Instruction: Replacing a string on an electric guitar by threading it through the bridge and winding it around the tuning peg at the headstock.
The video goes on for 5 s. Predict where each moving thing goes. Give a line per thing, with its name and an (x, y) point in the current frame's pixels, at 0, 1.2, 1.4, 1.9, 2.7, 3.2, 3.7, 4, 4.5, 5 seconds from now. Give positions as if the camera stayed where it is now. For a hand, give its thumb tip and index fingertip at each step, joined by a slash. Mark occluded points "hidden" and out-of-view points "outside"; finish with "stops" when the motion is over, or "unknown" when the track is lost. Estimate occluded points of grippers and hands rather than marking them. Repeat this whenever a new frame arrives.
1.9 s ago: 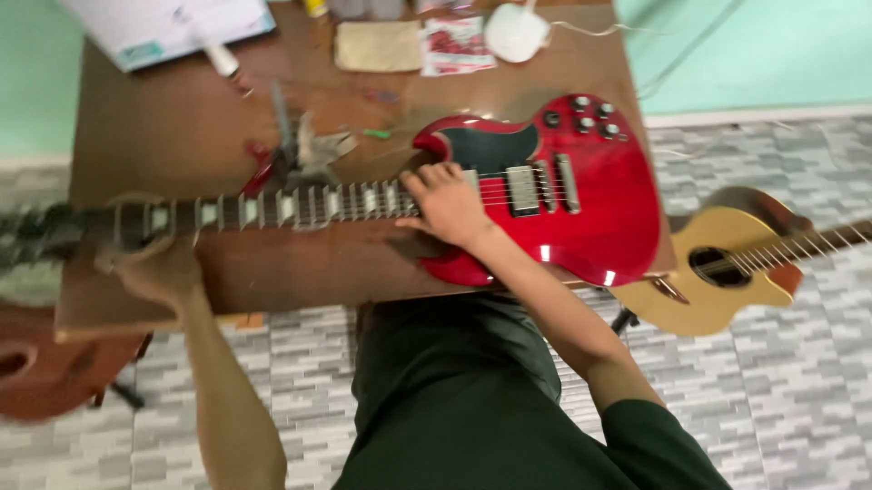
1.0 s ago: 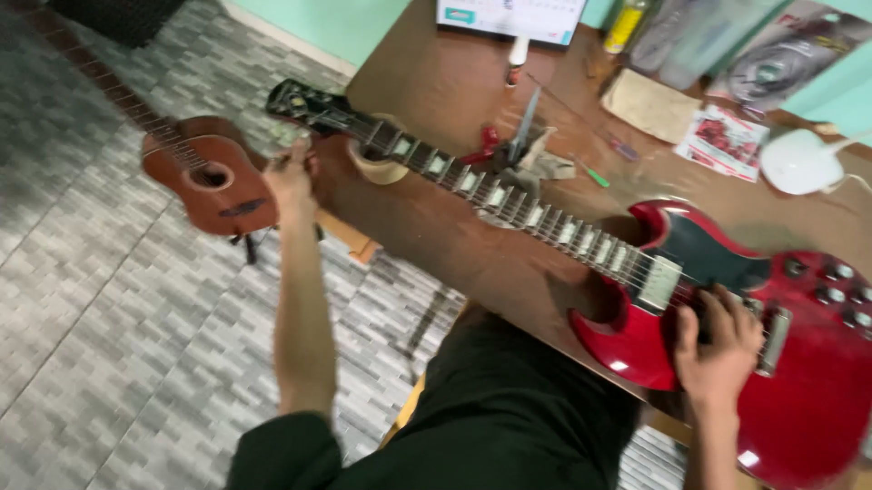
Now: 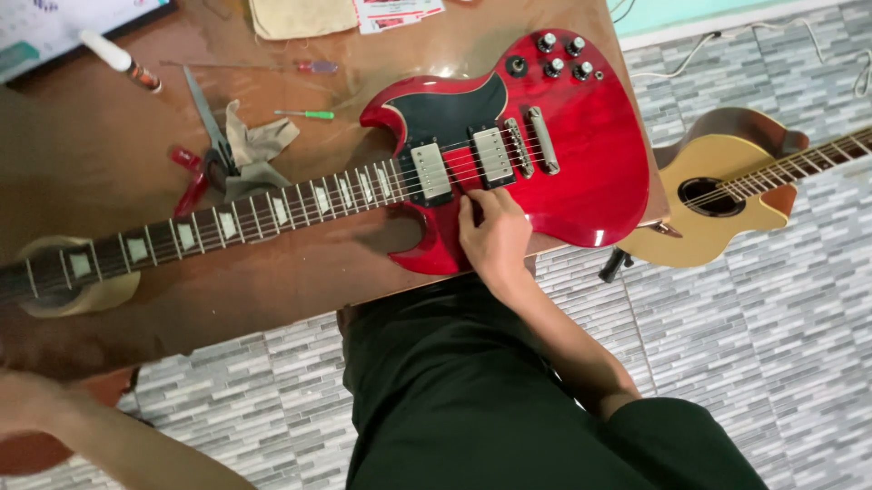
right hand: (462, 201)/(465, 196) (460, 205)/(456, 196) (460, 204)/(454, 194) (471, 195)/(457, 188) (443, 150)/(458, 134) (468, 180)/(473, 174) (457, 211)/(456, 195) (459, 211)/(452, 194) (459, 213)/(454, 197) (450, 182)/(459, 157)

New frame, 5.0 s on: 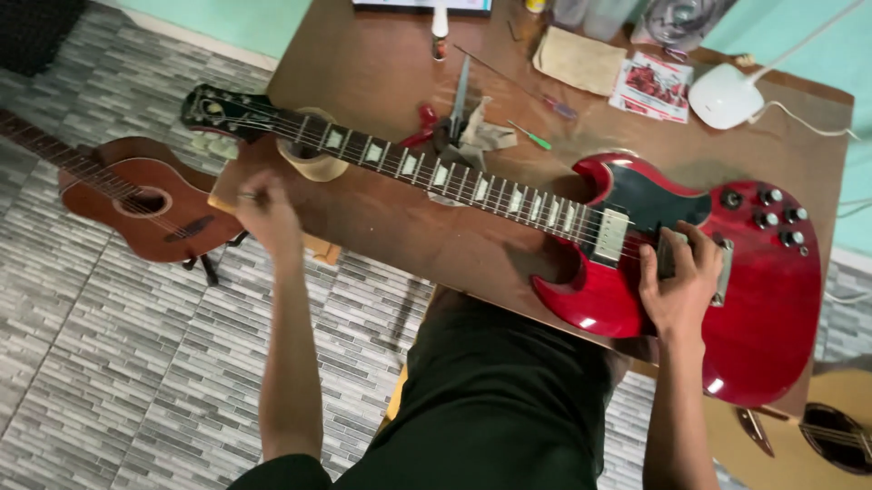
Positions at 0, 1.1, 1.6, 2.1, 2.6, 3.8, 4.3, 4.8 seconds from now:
left hand: (276, 184)/(275, 173) (239, 154)/(226, 155) (229, 147)/(232, 157) (239, 149)/(236, 149) (234, 144)/(239, 146) (223, 145)/(239, 155) (239, 146)/(235, 150) (233, 146)/(237, 149)

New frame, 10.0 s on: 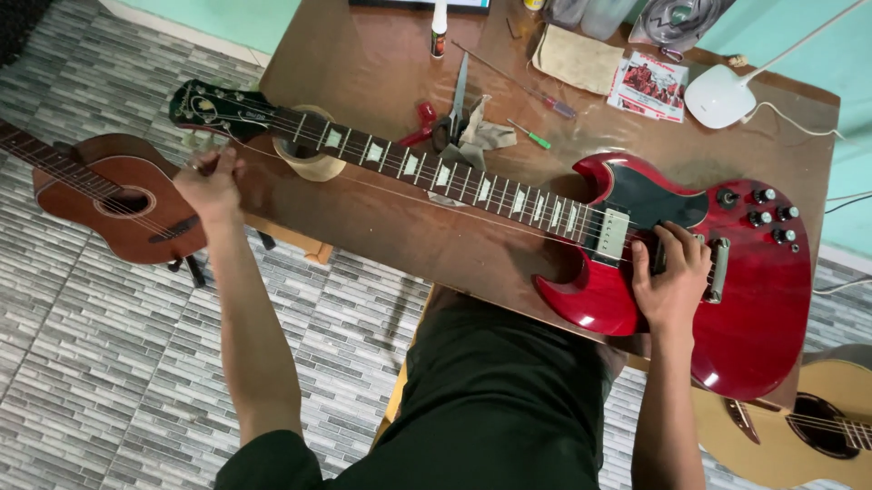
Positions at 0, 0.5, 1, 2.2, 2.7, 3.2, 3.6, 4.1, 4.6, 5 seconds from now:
left hand: (228, 150)/(224, 149) (234, 151)/(225, 154) (185, 145)/(213, 157) (212, 146)/(212, 142) (211, 143)/(211, 140) (207, 138)/(220, 152) (205, 141)/(213, 143) (199, 139)/(214, 151) (213, 143)/(216, 144) (212, 142)/(221, 153)

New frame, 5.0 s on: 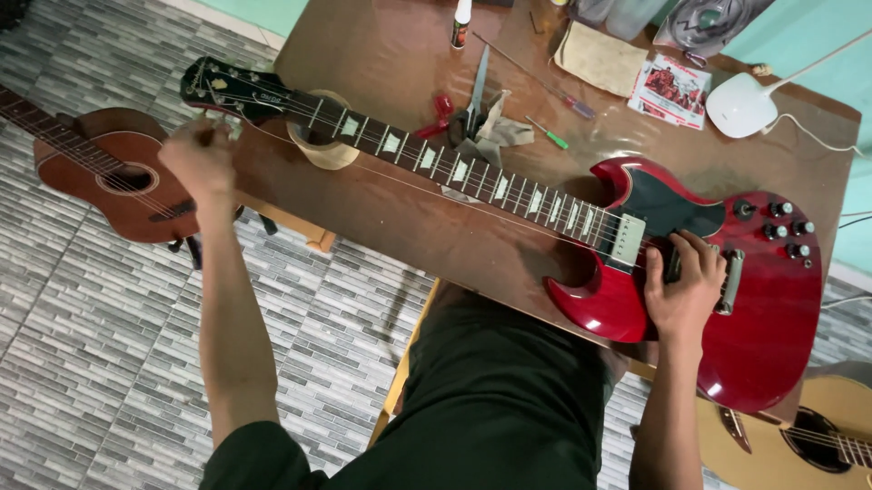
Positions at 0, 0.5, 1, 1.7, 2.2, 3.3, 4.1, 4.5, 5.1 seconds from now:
left hand: (219, 122)/(228, 134) (212, 120)/(222, 121) (203, 113)/(225, 129) (218, 118)/(226, 124) (202, 114)/(222, 125) (190, 118)/(199, 124) (190, 117)/(205, 126) (198, 112)/(211, 125) (189, 109)/(199, 120)

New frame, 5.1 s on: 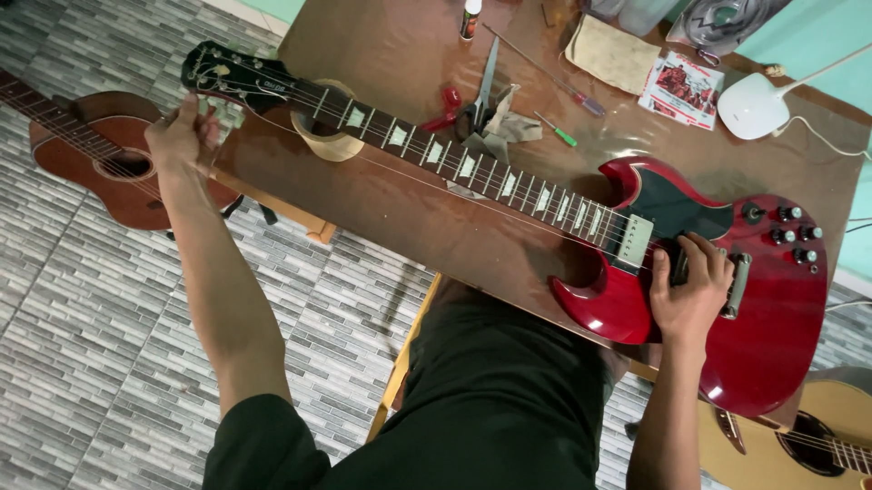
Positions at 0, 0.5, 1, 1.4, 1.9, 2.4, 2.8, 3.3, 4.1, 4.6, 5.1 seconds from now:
left hand: (193, 95)/(203, 107) (199, 103)/(209, 114) (192, 98)/(203, 111) (204, 104)/(205, 108) (201, 105)/(207, 113) (208, 103)/(210, 112) (204, 98)/(208, 108) (205, 97)/(209, 100) (188, 97)/(210, 111) (201, 112)/(206, 109) (185, 98)/(212, 113)

